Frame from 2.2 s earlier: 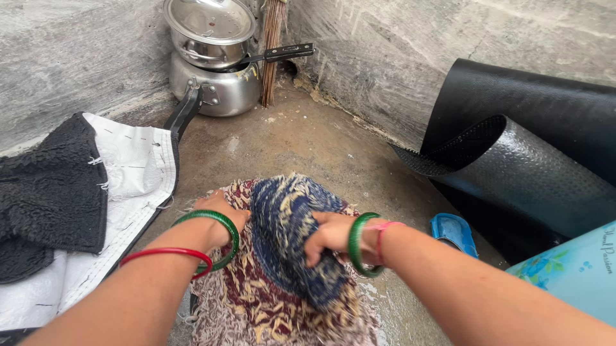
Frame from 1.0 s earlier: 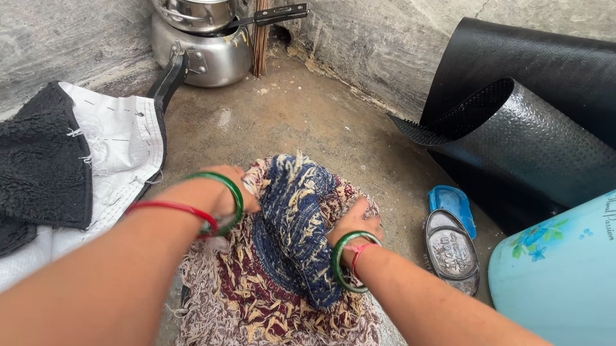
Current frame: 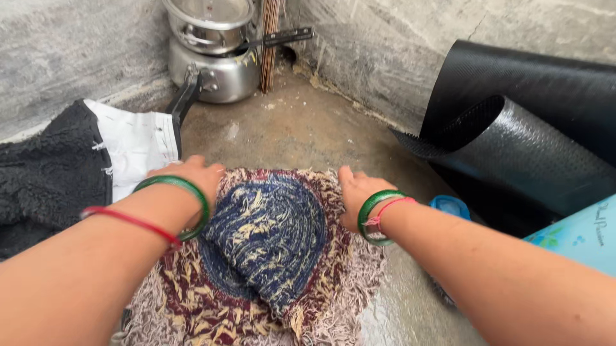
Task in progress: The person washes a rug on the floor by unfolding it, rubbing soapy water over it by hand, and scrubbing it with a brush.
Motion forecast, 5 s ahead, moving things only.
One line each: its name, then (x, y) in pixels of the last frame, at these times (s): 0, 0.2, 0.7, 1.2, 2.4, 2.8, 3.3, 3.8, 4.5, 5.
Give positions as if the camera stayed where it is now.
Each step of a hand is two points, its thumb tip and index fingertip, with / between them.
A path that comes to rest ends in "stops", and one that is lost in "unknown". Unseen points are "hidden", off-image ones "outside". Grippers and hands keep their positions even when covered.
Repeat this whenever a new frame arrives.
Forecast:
oval shaggy rug: (258, 255) (270, 257) (273, 261) (274, 262) (273, 284) (274, 286) (278, 289) (272, 285) (250, 291) (266, 295)
left hand: (196, 206)/(216, 174) (258, 222)/(259, 207) (302, 248)/(291, 225) (299, 246)/(299, 222) (223, 226)/(227, 204) (196, 236)/(187, 213) (211, 256)/(179, 243) (201, 258)/(203, 239) (220, 261)/(211, 227) (265, 254)/(260, 209)
right hand: (348, 215)/(352, 184) (331, 252)/(343, 214) (333, 273)/(343, 234) (361, 248)/(360, 230) (251, 241)/(265, 228) (268, 284)/(251, 232) (239, 283)/(238, 233) (225, 265)/(222, 205) (217, 266)/(220, 208) (268, 236)/(270, 218)

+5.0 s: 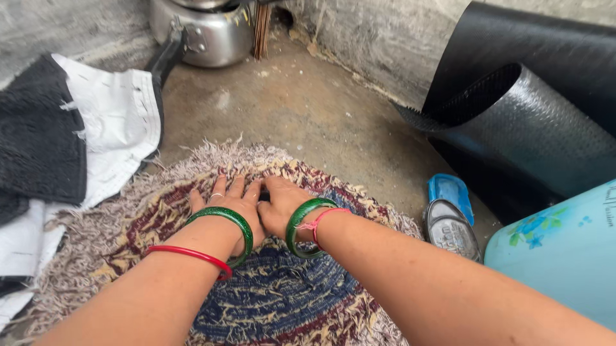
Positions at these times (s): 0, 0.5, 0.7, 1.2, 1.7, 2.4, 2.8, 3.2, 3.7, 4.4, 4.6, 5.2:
oval shaggy rug: (260, 269) (257, 262) (254, 265) (257, 269) (260, 258) (259, 262) (263, 256) (263, 248) (258, 257) (253, 251) stops
left hand: (259, 227)/(254, 180) (255, 237)/(243, 194) (253, 240)/(245, 196) (251, 248)/(246, 203) (248, 225)/(233, 188) (248, 228)/(235, 187) (250, 231)/(247, 192) (319, 255)/(264, 190) (315, 266)/(262, 189) stops
right hand: (263, 208)/(265, 190) (285, 232)/(282, 190) (271, 250)/(275, 205) (276, 242)/(258, 204) (272, 216)/(257, 184) (270, 227)/(268, 187) (265, 196)/(262, 161) (363, 204)/(362, 174) (351, 192)/(360, 155) (412, 195)/(443, 174) (413, 198)/(446, 176) (438, 202)/(462, 195)

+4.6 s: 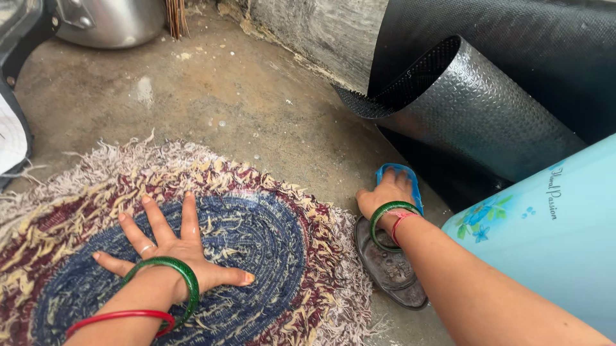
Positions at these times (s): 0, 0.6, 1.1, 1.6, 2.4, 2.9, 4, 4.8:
oval shaggy rug: (183, 269) (177, 270) (183, 273) (187, 275) (182, 275) (184, 275) (180, 286) (181, 273)
left hand: (249, 281)/(187, 201) (251, 282)/(187, 196) (251, 283)/(189, 195) (246, 282)/(183, 196) (191, 343)/(148, 220) (191, 345)/(148, 221) outside/(144, 224) (193, 333)/(147, 213)
right hand: (363, 192)/(396, 168) (388, 196)/(411, 187) (386, 196)/(404, 186) (269, 232)/(277, 183) (224, 252)/(209, 211) (191, 209)/(189, 168) (186, 237)/(175, 193) (176, 243)/(162, 202)

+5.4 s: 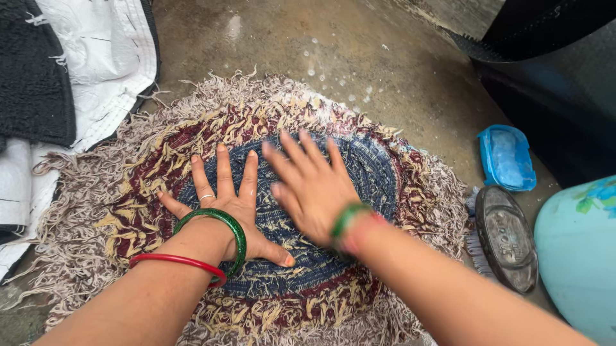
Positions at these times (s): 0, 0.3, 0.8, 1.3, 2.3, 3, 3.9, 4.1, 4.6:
left hand: (289, 271)/(251, 153) (287, 271)/(249, 154) (284, 272)/(250, 155) (290, 274)/(252, 159) (253, 232)/(211, 128) (256, 235)/(215, 131) (255, 240)/(212, 135) (254, 236)/(211, 135) (212, 143)/(194, 97)
right hand: (277, 189)/(269, 146) (294, 206)/(275, 166) (307, 218)/(281, 185) (293, 190)/(274, 152) (297, 108)/(312, 72) (266, 158)/(256, 129) (284, 157)/(276, 123) (257, 162)/(258, 122) (258, 159)/(249, 122)

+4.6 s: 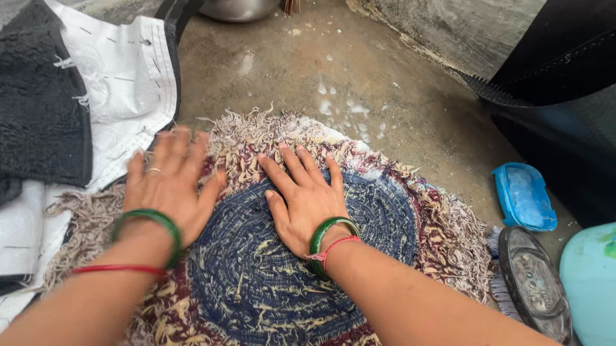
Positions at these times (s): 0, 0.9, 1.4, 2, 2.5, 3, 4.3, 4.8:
oval shaggy rug: (289, 258) (283, 250) (284, 252) (285, 253) (285, 255) (287, 254) (283, 248) (276, 239)
left hand: (225, 177)/(209, 132) (218, 166)/(197, 125) (220, 197)/(199, 152) (189, 216)/(167, 172) (194, 216)/(175, 169) (207, 203)/(174, 166) (332, 220)/(319, 195) (322, 196)/(319, 176)
right hand: (272, 194)/(263, 157) (270, 194)/(261, 156) (269, 193)/(260, 154) (223, 187)/(211, 149) (238, 156)/(230, 122) (323, 164)/(338, 122) (350, 228)/(369, 219) (339, 194)/(348, 188)

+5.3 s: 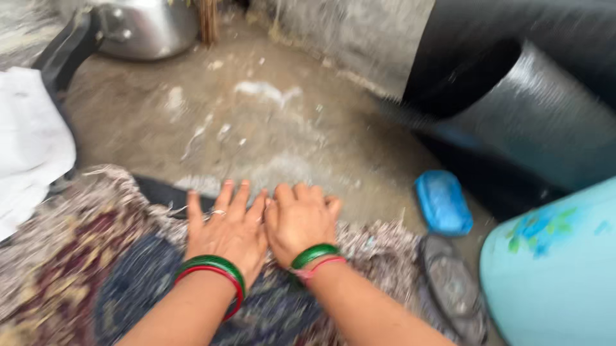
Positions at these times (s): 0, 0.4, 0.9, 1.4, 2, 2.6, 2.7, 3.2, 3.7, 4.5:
oval shaggy rug: (217, 281) (206, 274) (195, 279) (228, 282) (218, 272) (219, 274) (220, 275) (221, 268) (223, 276) (216, 276)
left hand: (256, 232)/(258, 192) (256, 236)/(261, 189) (261, 267)/(259, 217) (234, 254)/(261, 217) (283, 339)/(268, 224) outside/(237, 217) outside/(238, 218) (252, 341)/(238, 215) outside/(234, 216) outside/(234, 220)
right hand: (268, 201)/(275, 198) (266, 206)/(271, 210) (261, 239)/(268, 237) (290, 251)/(297, 220) (305, 255)/(306, 211) (293, 193)/(310, 156) (271, 237)/(282, 195) (258, 265)/(260, 218) (262, 255)/(253, 210) (261, 253)/(267, 209)

